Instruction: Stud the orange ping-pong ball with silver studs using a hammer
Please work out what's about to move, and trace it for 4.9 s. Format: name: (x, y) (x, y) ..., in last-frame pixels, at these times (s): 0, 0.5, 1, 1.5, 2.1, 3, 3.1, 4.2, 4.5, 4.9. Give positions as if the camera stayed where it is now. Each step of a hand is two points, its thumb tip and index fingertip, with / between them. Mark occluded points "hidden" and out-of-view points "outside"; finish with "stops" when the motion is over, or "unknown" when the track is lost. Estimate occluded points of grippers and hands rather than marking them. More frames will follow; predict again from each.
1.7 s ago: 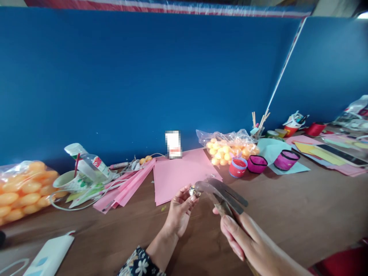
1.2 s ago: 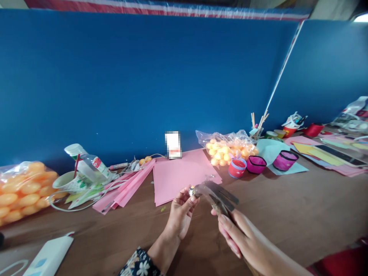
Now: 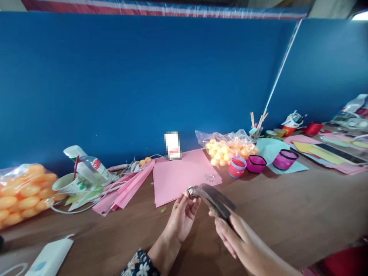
claw hammer with wooden handle: (219, 209) (223, 209) (226, 209) (227, 208) (227, 209) (223, 209) (228, 209) (229, 209) (228, 210) (250, 209)
right hand: (220, 219)/(213, 216) (224, 217)/(216, 215) (225, 216)/(216, 215) (227, 215)/(218, 213) (229, 218)/(220, 215) (225, 217)/(217, 214) (228, 216)/(219, 213) (226, 216)/(217, 215) (230, 217)/(220, 213) (258, 215)/(251, 207)

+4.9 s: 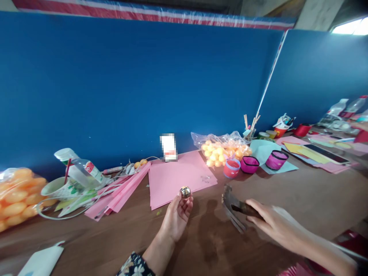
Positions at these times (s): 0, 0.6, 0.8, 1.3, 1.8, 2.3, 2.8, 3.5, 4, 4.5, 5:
claw hammer with wooden handle: (243, 209) (276, 197) stops
right hand: (251, 214)/(244, 207) (264, 197)/(258, 190) (267, 195)/(260, 190) (224, 192)/(218, 185) (203, 179)/(202, 178) (202, 177)/(202, 180) (202, 177)/(202, 180) (196, 182)/(194, 183) (193, 186)/(191, 188) (193, 187)/(189, 187) (194, 188)/(192, 191)

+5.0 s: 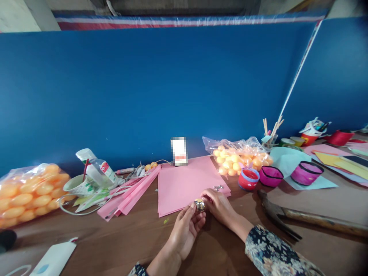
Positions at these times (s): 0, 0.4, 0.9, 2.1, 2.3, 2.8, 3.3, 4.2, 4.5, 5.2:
orange ping-pong ball with silver studs: (200, 205) (200, 205) (200, 205) (193, 200) (191, 200) (194, 199) (194, 199) (193, 200) (193, 200) (189, 178)
left hand: (194, 205)/(196, 204) (194, 206)/(197, 204) (194, 205)/(197, 204) (192, 204)/(190, 194) (191, 202)/(190, 194) (195, 205)/(191, 192) (195, 205)/(191, 194) (196, 205)/(191, 193) (196, 205)/(190, 193) (191, 185)/(188, 176)
right hand: (204, 198)/(203, 201) (205, 199)/(202, 202) (205, 199)/(202, 202) (203, 194)/(202, 195) (206, 194)/(205, 195) (202, 198)/(203, 200) (201, 201)/(201, 204) (199, 201)/(199, 205) (199, 202)/(199, 205) (200, 187)/(200, 190)

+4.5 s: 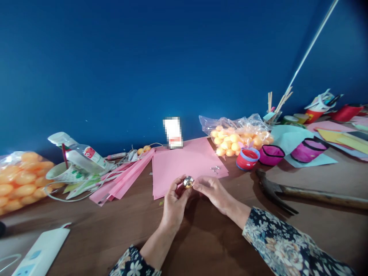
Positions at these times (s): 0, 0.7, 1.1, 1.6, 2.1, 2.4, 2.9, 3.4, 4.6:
orange ping-pong ball with silver studs: (188, 182) (183, 161) (187, 169) (190, 172) stops
left hand: (191, 188)/(185, 176) (185, 167)/(182, 159) (190, 175)/(187, 165) (193, 177)/(189, 167) (191, 175)/(188, 165) (189, 174)/(187, 164) (191, 176)/(188, 166) stops
right hand: (194, 184)/(194, 188) (195, 169)/(195, 172) (196, 174)/(197, 177) (197, 173)/(197, 176) (196, 174)/(196, 178) stops

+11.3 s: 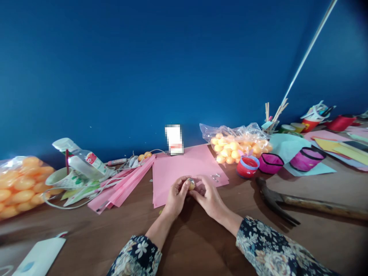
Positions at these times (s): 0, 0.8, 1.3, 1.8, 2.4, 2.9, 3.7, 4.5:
right hand: (192, 191)/(193, 180) (193, 190)/(190, 178) (194, 189)/(193, 175) (195, 188)/(191, 176) (194, 187)/(192, 176) (197, 182)/(194, 176) (197, 182)/(194, 176) (204, 179)/(201, 171)

